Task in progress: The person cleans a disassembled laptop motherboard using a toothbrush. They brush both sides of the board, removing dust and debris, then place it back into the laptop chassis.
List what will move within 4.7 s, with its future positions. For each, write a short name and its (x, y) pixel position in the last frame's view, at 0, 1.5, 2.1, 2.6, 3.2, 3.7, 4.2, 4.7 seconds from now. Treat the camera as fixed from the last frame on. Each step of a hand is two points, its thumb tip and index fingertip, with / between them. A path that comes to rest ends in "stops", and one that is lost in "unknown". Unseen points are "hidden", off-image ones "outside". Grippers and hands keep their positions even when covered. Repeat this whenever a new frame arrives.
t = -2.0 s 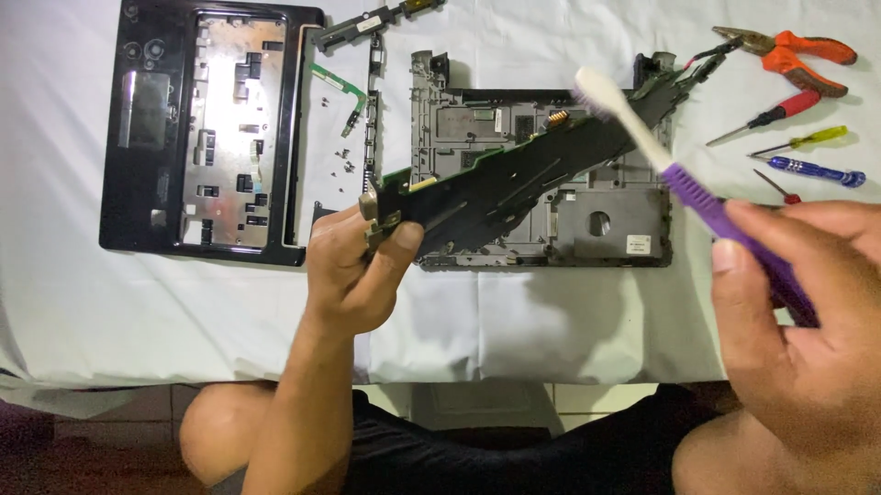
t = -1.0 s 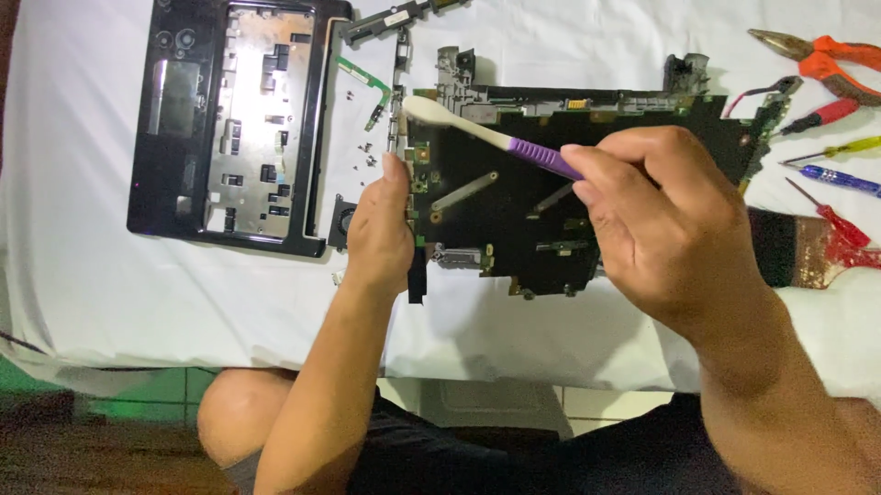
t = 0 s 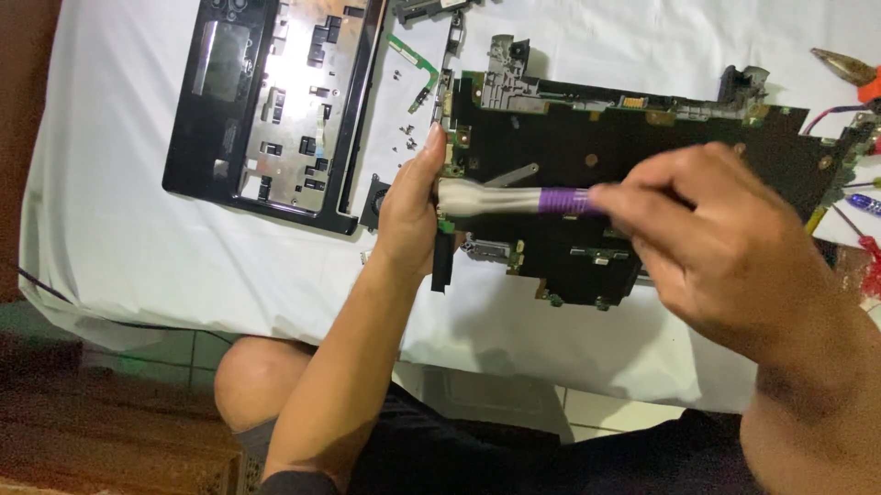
laptop motherboard: (619, 165) (616, 132) (612, 121) (609, 125) (638, 142) (637, 161) (643, 175) (646, 157)
purple and white toothbrush: (551, 201) (532, 279) (508, 299) (513, 315) (548, 259) (605, 175) (576, 197) (576, 203)
left hand: (438, 134)/(483, 142) (399, 118)/(463, 103) (379, 117)/(451, 154) (384, 120)/(442, 90) (430, 132)/(492, 147) (457, 144)/(515, 161) (457, 151)/(510, 167) (462, 162)/(498, 175)
right hand: (619, 222)/(596, 192) (589, 324)/(569, 286) (539, 335)/(533, 306) (549, 349)/(540, 325) (579, 307)/(574, 276) (677, 206)/(661, 190) (640, 230)/(621, 205) (586, 236)/(613, 189)

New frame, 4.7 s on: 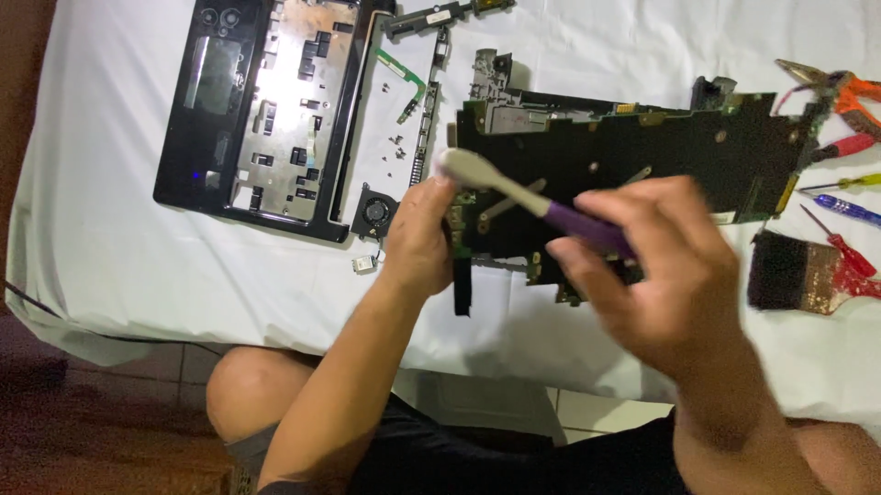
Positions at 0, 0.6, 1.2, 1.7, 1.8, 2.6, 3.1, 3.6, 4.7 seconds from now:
laptop motherboard: (619, 168) (631, 139) (620, 78) (703, 87) (695, 93) (560, 140) (506, 151) (477, 142) (487, 154)
purple and white toothbrush: (553, 213) (458, 301) (539, 327) outside outside (824, 187) (758, 191) (710, 257) (762, 240)
left hand: (445, 175)/(481, 186) (479, 186)/(509, 204) (545, 235)/(566, 154) (461, 54)/(449, 9) (425, 47)/outside (452, 175)/(476, 165) (481, 183)/(493, 189) (455, 171)/(464, 184) (456, 187)/(467, 199)
right hand: (564, 244)/(587, 199) (498, 245)/(529, 203) (632, 239)/(635, 173) (872, 187)/outside outside (705, 190)/(706, 153) (673, 211)/(680, 172) (749, 273)/(731, 258) (811, 270)/(806, 249)

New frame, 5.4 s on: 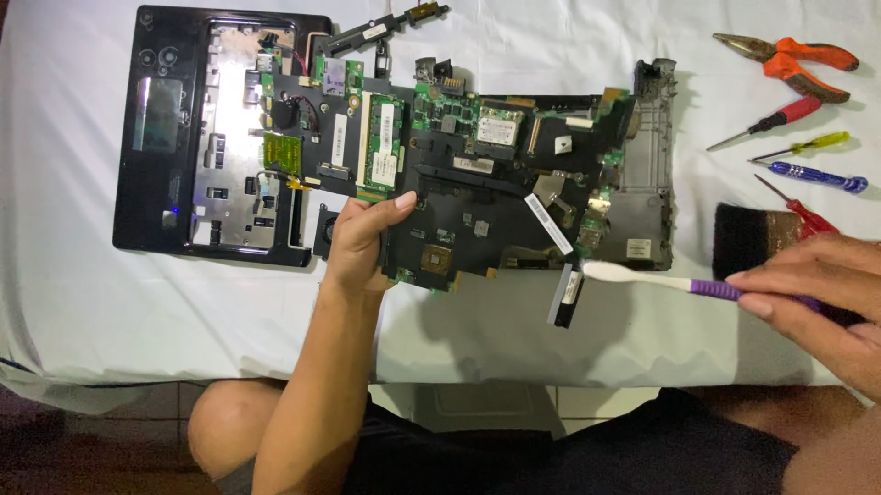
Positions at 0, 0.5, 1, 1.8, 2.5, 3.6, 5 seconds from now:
laptop motherboard: (440, 172) (444, 170) (446, 170) (442, 174) (438, 178) (427, 199) (416, 194)
purple and white toothbrush: (698, 286) (706, 249) (697, 272) (733, 228) (710, 260) (713, 292) (696, 256)
left hand: (410, 200)/(423, 209) (411, 204)/(424, 214) (415, 203)/(427, 213) (414, 205)/(425, 212) (412, 215)/(419, 224) (380, 223)/(397, 178) (397, 237)/(369, 260)
right hand: (751, 304)/(727, 282) (755, 273)/(746, 244) (747, 289)/(734, 269) (783, 259)/(782, 230) (761, 288)/(750, 258) (728, 305)/(744, 287) (737, 278)/(744, 263)

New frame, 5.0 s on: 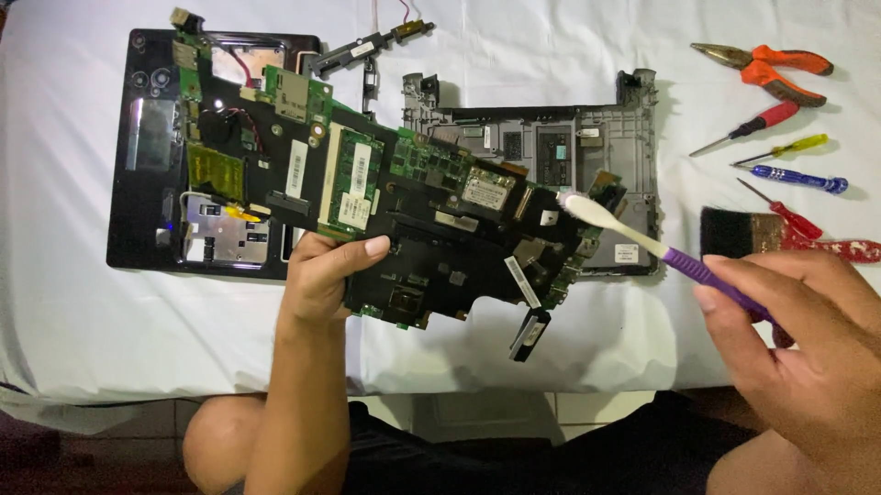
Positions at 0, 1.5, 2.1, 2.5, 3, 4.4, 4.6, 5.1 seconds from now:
laptop motherboard: (402, 203) (399, 180) (410, 180) (412, 178) (405, 174) (438, 184) (431, 176) (425, 171)
purple and white toothbrush: (672, 257) (629, 257) (623, 260) (655, 285) (612, 297) (586, 282) (599, 279) (587, 274)
left hand: (384, 246)/(357, 269) (382, 225)/(392, 234) (395, 222)/(403, 235) (397, 222)/(407, 236) (391, 216)/(376, 251) (323, 194)/(360, 264) (317, 223)/(319, 186) (296, 208)/(449, 205)
right hand: (712, 277)/(717, 262) (662, 281)/(667, 259) (663, 278)/(659, 261) (700, 306)/(693, 282) (656, 312)/(646, 295) (627, 302)/(620, 282) (642, 299)/(639, 279) (624, 297)/(619, 272)

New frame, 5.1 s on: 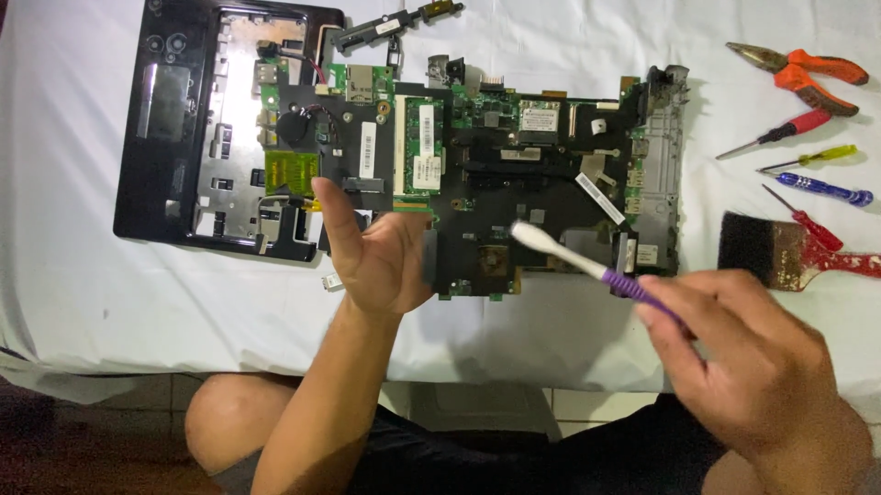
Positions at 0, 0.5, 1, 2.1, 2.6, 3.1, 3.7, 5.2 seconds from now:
laptop motherboard: (454, 162) (436, 154) (434, 153) (440, 151) (464, 168) (482, 190) (481, 197) (481, 204)
purple and white toothbrush: (611, 278) (592, 270) (556, 284) (592, 295) (633, 253) (614, 271) (634, 270) (655, 267)
left hand: (318, 193)/(478, 200) (308, 200)/(476, 223) (317, 204)/(414, 293) (315, 184)/(430, 265) (344, 195)/(416, 287) (361, 190)/(479, 178) (361, 194)/(471, 184) (461, 242)/(428, 258)
right hand: (648, 303)/(645, 278) (628, 301)/(626, 274) (593, 308)/(588, 285) (624, 315)/(620, 297) (663, 276)/(666, 259) (645, 301)/(646, 272) (669, 292)/(669, 272) (695, 286)/(692, 266)

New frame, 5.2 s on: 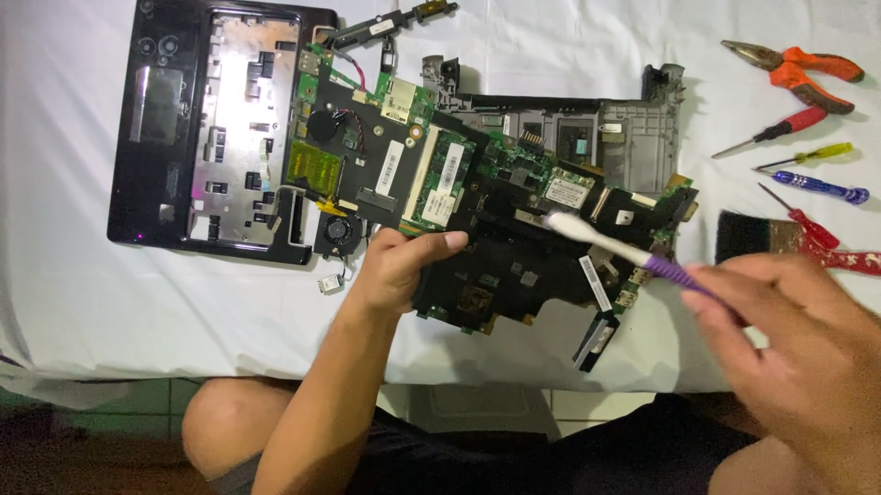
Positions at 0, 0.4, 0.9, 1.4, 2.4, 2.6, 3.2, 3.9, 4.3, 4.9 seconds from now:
laptop motherboard: (479, 202) (482, 202) (486, 202) (497, 216) (498, 216) (504, 220) (512, 219) (525, 233) (529, 236) (531, 237)
purple and white toothbrush: (654, 264) (635, 265) (680, 269) (661, 261) (645, 267) (615, 269) (602, 268) (601, 268) (629, 240) (657, 231)
left hand: (459, 241)/(426, 257) (463, 244)/(396, 265) (462, 246)/(394, 271) (468, 263)/(402, 276) (471, 260)/(405, 281) (468, 262)/(407, 271) (417, 223)/(474, 212) (431, 234)/(509, 222) (438, 235)/(502, 217) (440, 236)/(496, 222)
right hand: (694, 283)/(691, 263) (673, 288)/(673, 265) (722, 289)/(725, 273) (700, 284)/(702, 259) (676, 288)/(681, 269) (663, 290)/(663, 266) (641, 295)/(635, 270) (640, 296)/(632, 272) (656, 269)/(655, 250) (692, 251)/(697, 240)

